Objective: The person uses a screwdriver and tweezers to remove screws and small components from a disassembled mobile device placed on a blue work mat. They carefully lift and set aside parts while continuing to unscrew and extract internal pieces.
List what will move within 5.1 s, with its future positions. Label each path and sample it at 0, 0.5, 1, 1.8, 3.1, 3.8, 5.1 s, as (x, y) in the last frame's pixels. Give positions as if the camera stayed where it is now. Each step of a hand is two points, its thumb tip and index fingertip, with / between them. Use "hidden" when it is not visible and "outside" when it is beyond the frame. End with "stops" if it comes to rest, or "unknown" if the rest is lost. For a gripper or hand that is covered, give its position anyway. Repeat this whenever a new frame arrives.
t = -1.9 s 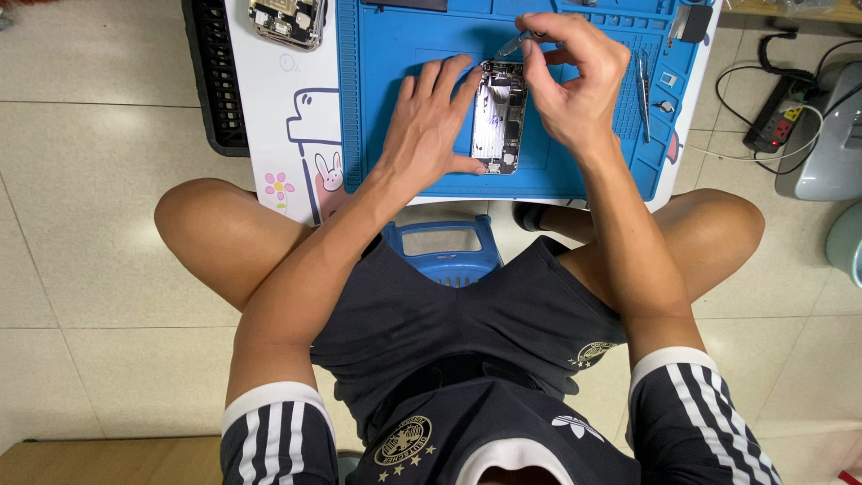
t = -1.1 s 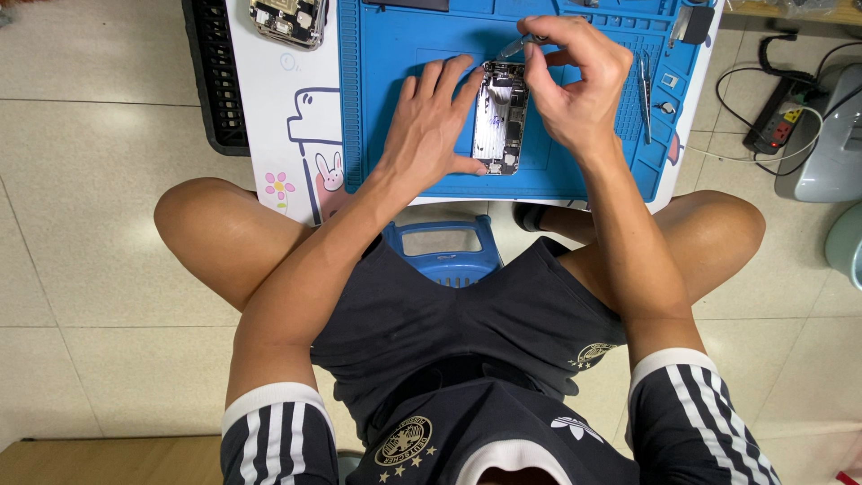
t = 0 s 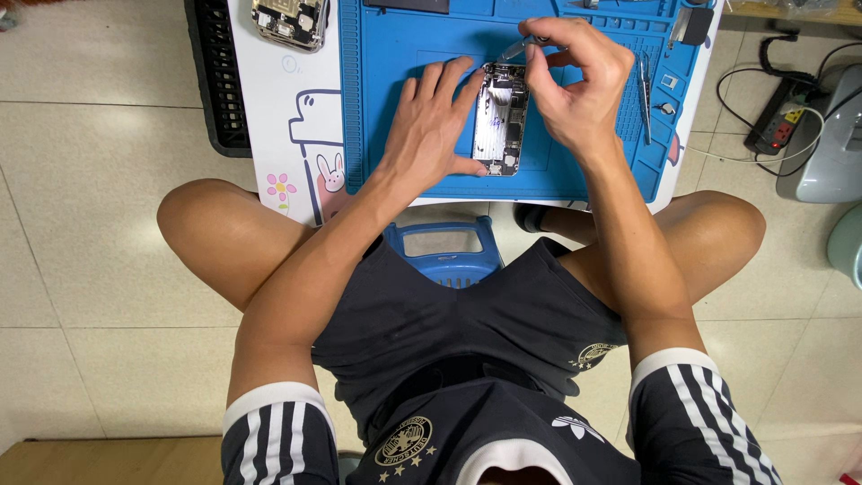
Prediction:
light blue precision screwdriver: (516, 48) (517, 47) (508, 55) (511, 53) (510, 54) (513, 56) (534, 48)
left hand: (483, 170)/(478, 71) (484, 170)/(479, 71) (483, 171)/(480, 73) (484, 171)/(481, 71) (483, 171)/(480, 71) (483, 172)/(480, 72) (498, 108)/(499, 87)
right hand: (532, 44)/(528, 25) (533, 40)/(530, 23) (510, 49)/(512, 47) (516, 41)/(520, 26) (511, 48)/(522, 50) (510, 49)/(530, 49) (550, 50)/(573, 55)

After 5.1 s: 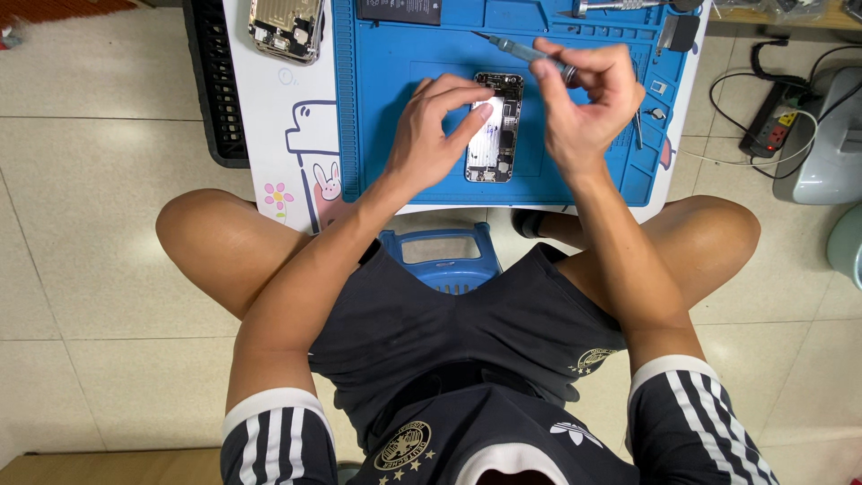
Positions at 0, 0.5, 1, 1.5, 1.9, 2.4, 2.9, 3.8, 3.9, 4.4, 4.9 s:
light blue precision screwdriver: (527, 55) (484, 107) (461, 93) (465, 99) (466, 98) (468, 103) (477, 111) (484, 112) stops
curved metal tweezers: (637, 113) (637, 113) (643, 97) (657, 96) (634, 95) (628, 77) (634, 65) (570, 99) stops
left hand: (493, 114)/(493, 93) (480, 96)/(497, 89) (467, 95)/(469, 68) (467, 102)/(477, 57) (469, 104)/(477, 57) (470, 107)/(478, 61) (479, 116)/(488, 73) (484, 122)/(499, 83) stops
right hand: (542, 57)/(564, 61) (481, 138)/(502, 130) (636, 90)/(649, 87) (651, 93)/(656, 91) (618, 90)/(622, 77) (587, 66)/(587, 61) (629, 55)/(606, 40) (541, 95)/(543, 85) stops

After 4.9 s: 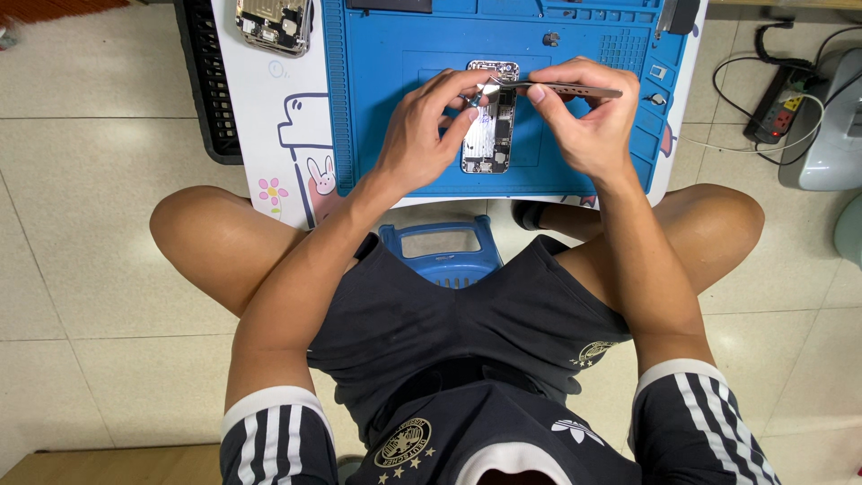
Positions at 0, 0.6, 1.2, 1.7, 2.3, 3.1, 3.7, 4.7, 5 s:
right hand: (531, 84)/(532, 78) (532, 81)/(532, 76) (534, 77)/(532, 75) (533, 78)/(531, 75) (545, 72)/(544, 74) (539, 79)/(537, 80) stops

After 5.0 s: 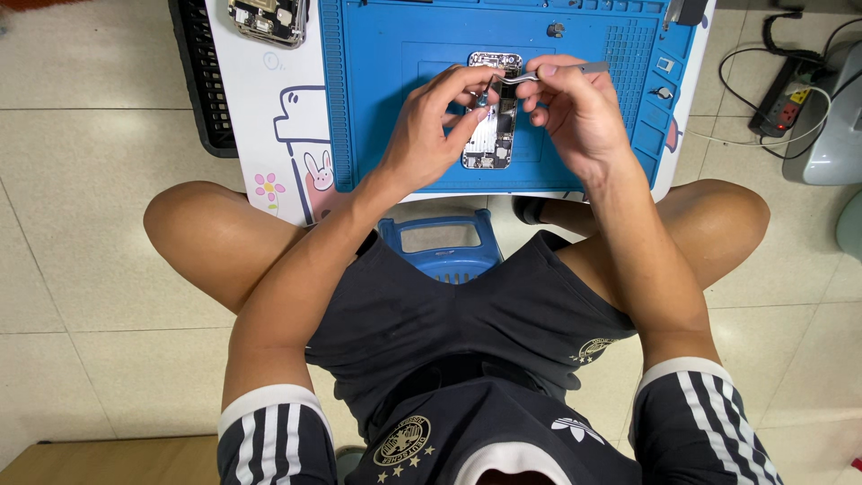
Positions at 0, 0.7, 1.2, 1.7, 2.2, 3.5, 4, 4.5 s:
curved metal tweezers: (555, 73) (558, 72) (565, 67) (576, 74) (568, 83) (557, 90) (564, 86) (573, 92)
left hand: (483, 111)/(500, 75) (485, 111)/(500, 75) (485, 112)/(500, 74) (490, 108)/(498, 62) (491, 112)/(500, 59) (492, 113)/(491, 56) (492, 112)/(487, 63) (488, 110)/(504, 64)
right hand: (542, 70)/(529, 66) (540, 70)/(530, 65) (549, 65)/(539, 60) (541, 74)/(545, 56) (536, 80)/(539, 72) stops

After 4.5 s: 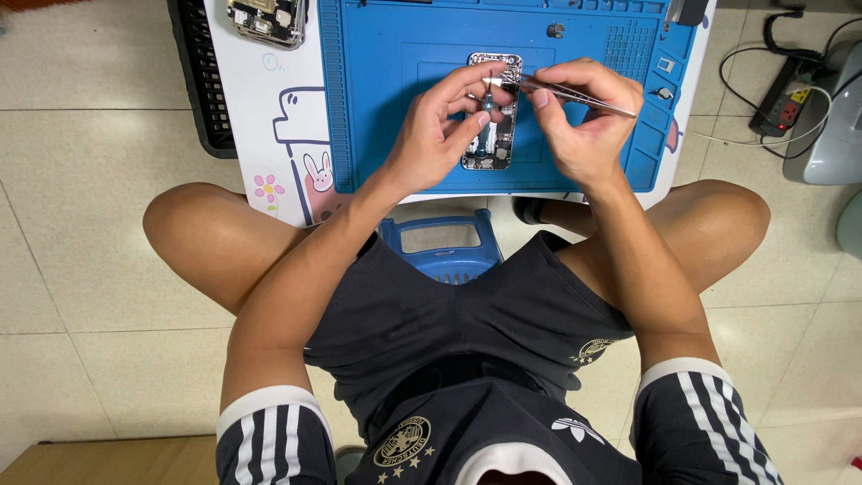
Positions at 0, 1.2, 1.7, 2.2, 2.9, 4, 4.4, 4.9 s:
light blue precision screwdriver: (486, 113) (485, 112) (486, 113) (485, 113) (485, 113) (498, 167) (504, 173) (506, 178)
curved metal tweezers: (572, 94) (560, 101) (558, 104) (559, 103) (559, 102) (548, 59) (487, 55) (481, 49)
left hand: (487, 112)/(504, 66) (485, 116)/(501, 73) (487, 118)/(505, 73) (487, 119)/(504, 75) (487, 119)/(504, 75) (503, 175)/(531, 137) (509, 184)/(536, 144) (510, 187)/(536, 153)
right hand: (539, 85)/(539, 77) (528, 89)/(528, 87) (525, 92)/(524, 90) (524, 91)/(524, 89) (526, 90)/(523, 90) (520, 43)/(516, 41) (467, 46)/(465, 41) (461, 39)/(458, 34)

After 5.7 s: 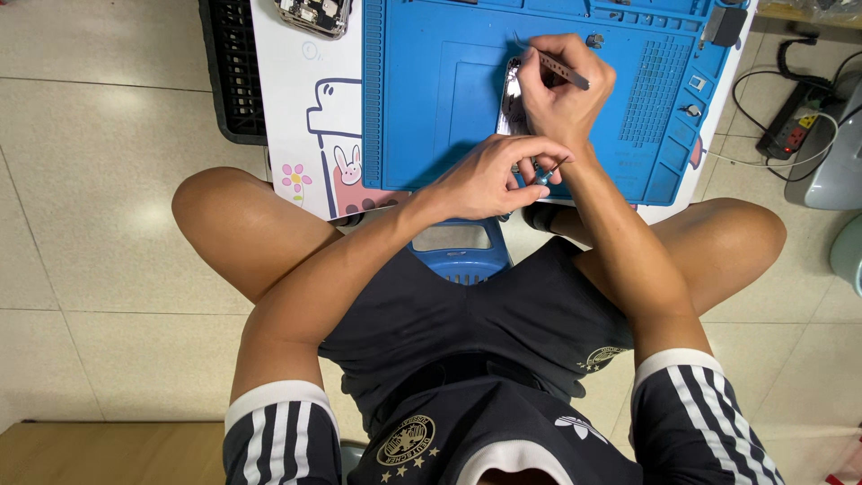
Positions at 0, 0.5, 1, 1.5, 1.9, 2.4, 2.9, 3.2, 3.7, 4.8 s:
light blue precision screwdriver: (539, 181) (539, 181) (540, 182) (540, 183) (540, 183) (537, 176) (472, 98) (476, 105) (479, 123) (520, 121)
curved metal tweezers: (552, 65) (542, 63) (540, 60) (539, 60) (538, 59) (562, 58) (587, 113) (625, 114) (686, 110) (671, 102)
left hand: (542, 192)/(572, 163) (543, 191)/(572, 162) (543, 194)/(572, 163) (542, 194)/(571, 165) (544, 195)/(570, 166) (541, 188)/(570, 158) (493, 98)/(494, 66) (493, 101)/(493, 67) (499, 100)/(510, 64) (530, 92)/(533, 75)
right hand: (531, 49)/(528, 49) (526, 50)/(524, 48) (525, 49)/(522, 47) (523, 48)/(518, 46) (522, 47)/(518, 45) (538, 39)/(539, 38) (561, 93)/(563, 91) (603, 98)/(607, 93) (676, 92)/(671, 84) (564, 138)/(566, 123)

